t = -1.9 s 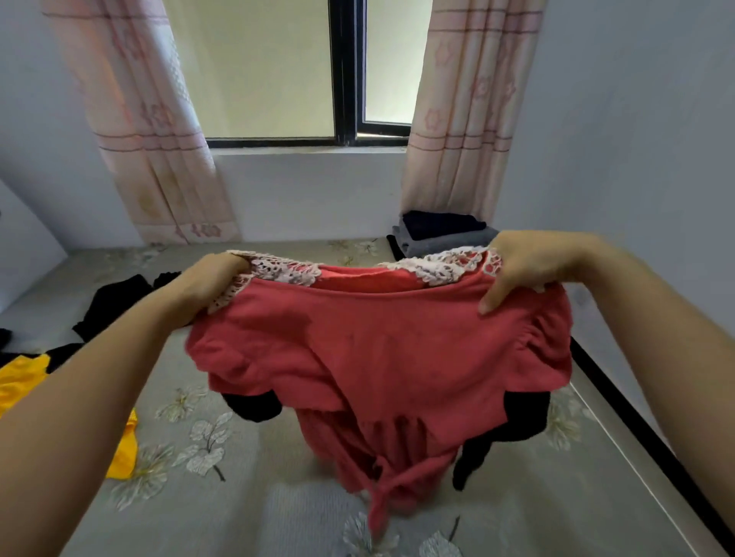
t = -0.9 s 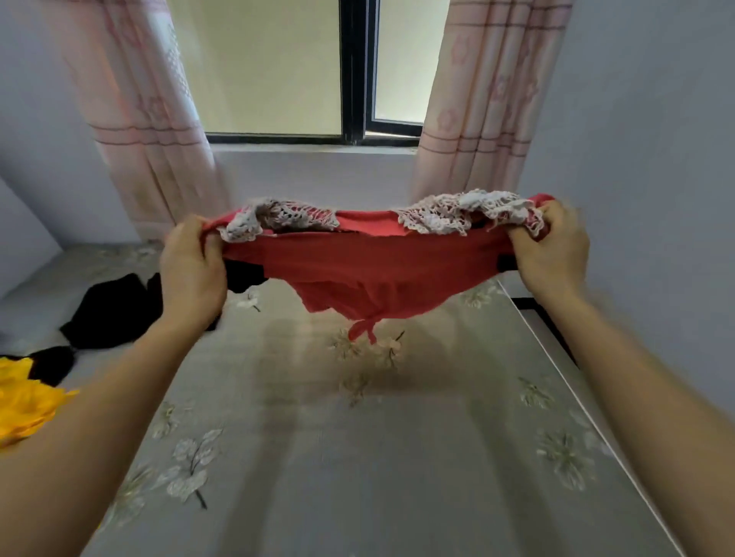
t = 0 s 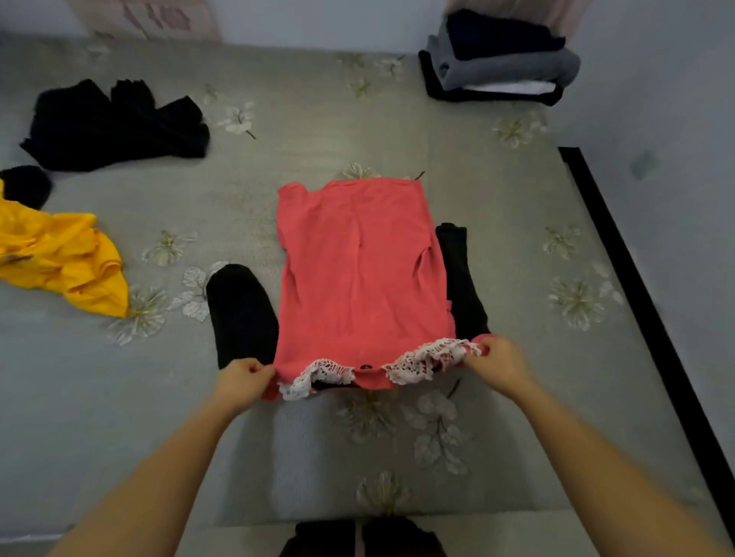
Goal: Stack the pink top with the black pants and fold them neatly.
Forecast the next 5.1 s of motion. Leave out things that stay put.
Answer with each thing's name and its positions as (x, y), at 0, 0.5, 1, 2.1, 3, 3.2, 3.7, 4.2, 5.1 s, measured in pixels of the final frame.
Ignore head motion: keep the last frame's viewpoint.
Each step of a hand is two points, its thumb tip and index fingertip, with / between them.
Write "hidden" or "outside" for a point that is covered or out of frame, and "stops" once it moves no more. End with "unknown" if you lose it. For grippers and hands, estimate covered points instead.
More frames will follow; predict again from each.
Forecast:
pink top with black sleeves and lace collar: (358, 287) (355, 270) (359, 271) (370, 337) (363, 308) (360, 302) (358, 288) stops
left hand: (272, 368)/(267, 382) (315, 367)/(321, 337) (317, 343)/(317, 329) (339, 433)/(341, 431) (311, 249)/(303, 263) (290, 232)/(270, 239) (280, 210)/(253, 203) (333, 257)/(320, 242) (340, 266)/(320, 248)
right hand: (460, 352)/(475, 365) (409, 343)/(408, 332) (405, 335)/(404, 322) (420, 391)/(415, 392) (381, 234)/(394, 230) (384, 226)/(401, 224) (405, 212)/(414, 200) (396, 222)/(404, 208) (386, 273)/(387, 246)

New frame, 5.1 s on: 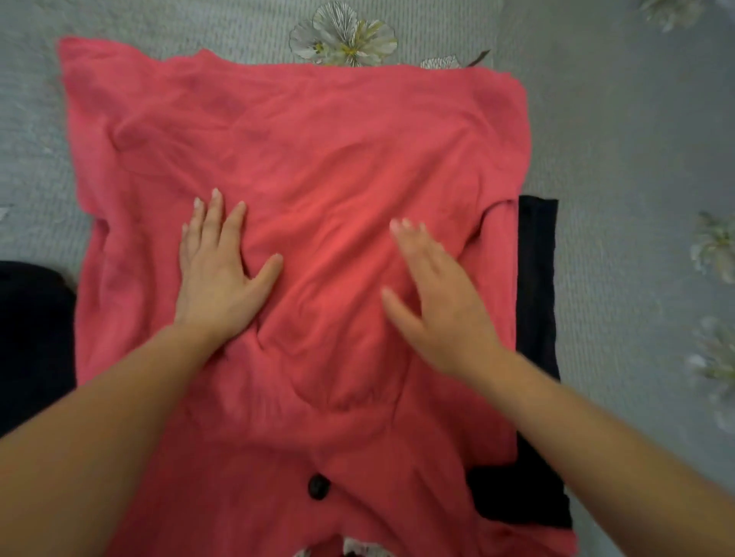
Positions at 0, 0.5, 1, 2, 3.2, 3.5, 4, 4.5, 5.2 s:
pink top with black sleeves and lace collar: (310, 322) (314, 363) (325, 400) (345, 441) (314, 407) (306, 424) (292, 420) (229, 450) (306, 415)
left hand: (280, 253)/(241, 201) outside outside outside/(453, 505) outside outside/(289, 498) outside outside outside/(243, 516)
right hand: (384, 291)/(395, 225) outside/(423, 548) outside (708, 521)/(706, 515) (445, 530)/(427, 452) (389, 522)/(393, 430) (161, 522)/(168, 420) outside/(85, 512) (355, 482)/(345, 478)

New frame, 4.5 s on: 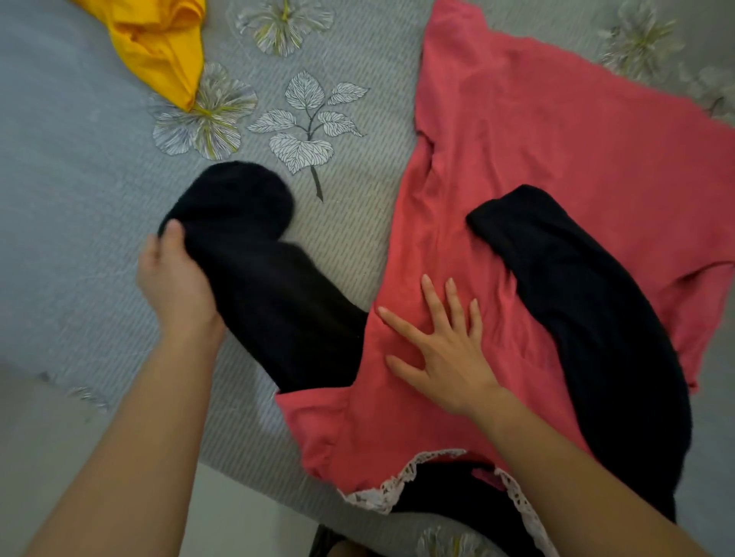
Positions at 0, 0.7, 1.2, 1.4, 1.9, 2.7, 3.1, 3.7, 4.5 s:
pink top with black sleeves and lace collar: (540, 287) (547, 304) (549, 308) (561, 329) (568, 331) (592, 511) (596, 400) (533, 335) (550, 347)
left hand: (178, 225)/(192, 221) (450, 411)/(476, 354) (438, 433)/(446, 371) (435, 505)/(452, 423) (394, 477)/(406, 441) outside (443, 295)/(456, 254) (403, 368)/(349, 360) (601, 440)/(583, 378)
right hand: (390, 356)/(383, 303) (563, 367)/(555, 362) (558, 347)/(558, 352) (557, 489)/(583, 427) (593, 548)/(583, 485) outside outside (669, 424)/(711, 444) (712, 410)/(716, 421)

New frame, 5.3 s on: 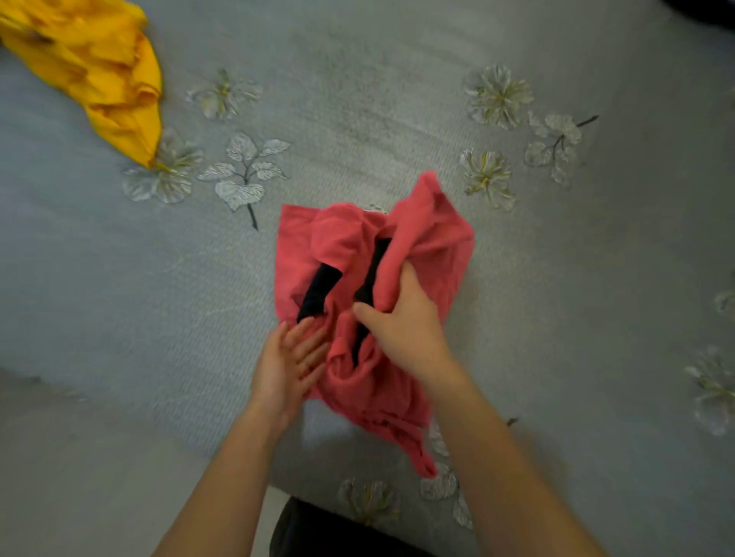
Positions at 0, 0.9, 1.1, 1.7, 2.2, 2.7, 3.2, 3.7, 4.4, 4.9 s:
pink top with black sleeves and lace collar: (377, 304) (348, 301) (339, 305) (312, 317) (309, 321) (310, 320) (301, 344) (491, 539) outside outside
left hand: (288, 323)/(318, 318) (295, 341)/(268, 368) (278, 356)/(249, 351) (281, 327)/(255, 293) (279, 332)/(244, 305) (246, 347)/(197, 345) (240, 352)/(232, 363) (412, 466)/(384, 429) outside outside
right hand: (356, 305)/(390, 256) (378, 341)/(416, 335) (368, 364)/(377, 368) (356, 247)/(367, 252) (319, 263)/(321, 232) (362, 274)/(389, 263) (360, 322)/(380, 331) outside outside outside

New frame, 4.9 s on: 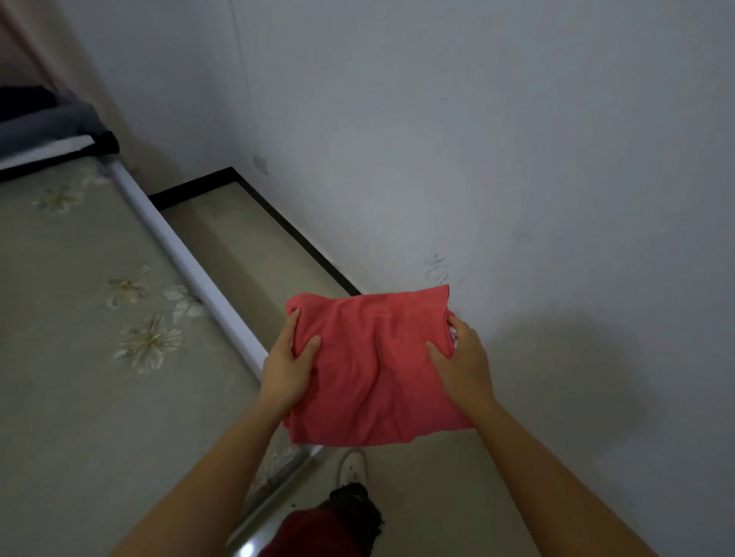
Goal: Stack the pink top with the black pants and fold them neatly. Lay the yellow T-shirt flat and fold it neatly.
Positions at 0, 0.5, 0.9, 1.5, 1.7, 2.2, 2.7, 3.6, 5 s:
pink top with black sleeves and lace collar: (373, 368) (349, 187) (303, 124) (126, 63) (79, 35) outside outside outside outside
left hand: (320, 333)/(296, 306) (302, 208)/(278, 200) (267, 171)/(239, 172) (102, 124)/(75, 131) (54, 91)/(27, 98) outside outside outside (110, 228)/(109, 255)
right hand: (428, 340)/(446, 313) (377, 199)/(385, 179) (320, 147)/(319, 132) (163, 101)/(158, 88) (123, 74)/(120, 61) (18, 29)/(15, 20) outside outside (75, 200)/(40, 216)

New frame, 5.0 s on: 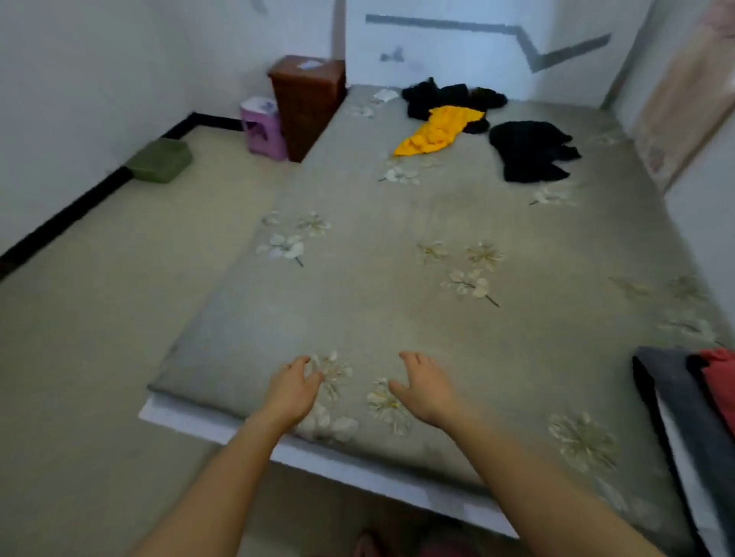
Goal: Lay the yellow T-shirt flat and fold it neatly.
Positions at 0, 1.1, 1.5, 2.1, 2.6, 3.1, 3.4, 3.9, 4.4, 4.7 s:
left hand: (317, 371)/(307, 358) outside outside (121, 119)/(128, 117) (226, 80)/(234, 80) (305, 60)/(315, 61) (356, 77)/(363, 79) (395, 121)/(400, 120) (403, 120)/(409, 116) (401, 124)/(408, 122)
right hand: (388, 377)/(402, 349) (50, 275)/(69, 255) (19, 225)/(46, 211) (166, 130)/(189, 126) (253, 95)/(273, 96) (317, 80)/(335, 84) (369, 100)/(383, 108) (411, 129)/(422, 135) (432, 126)/(442, 129) (406, 129)/(405, 128)

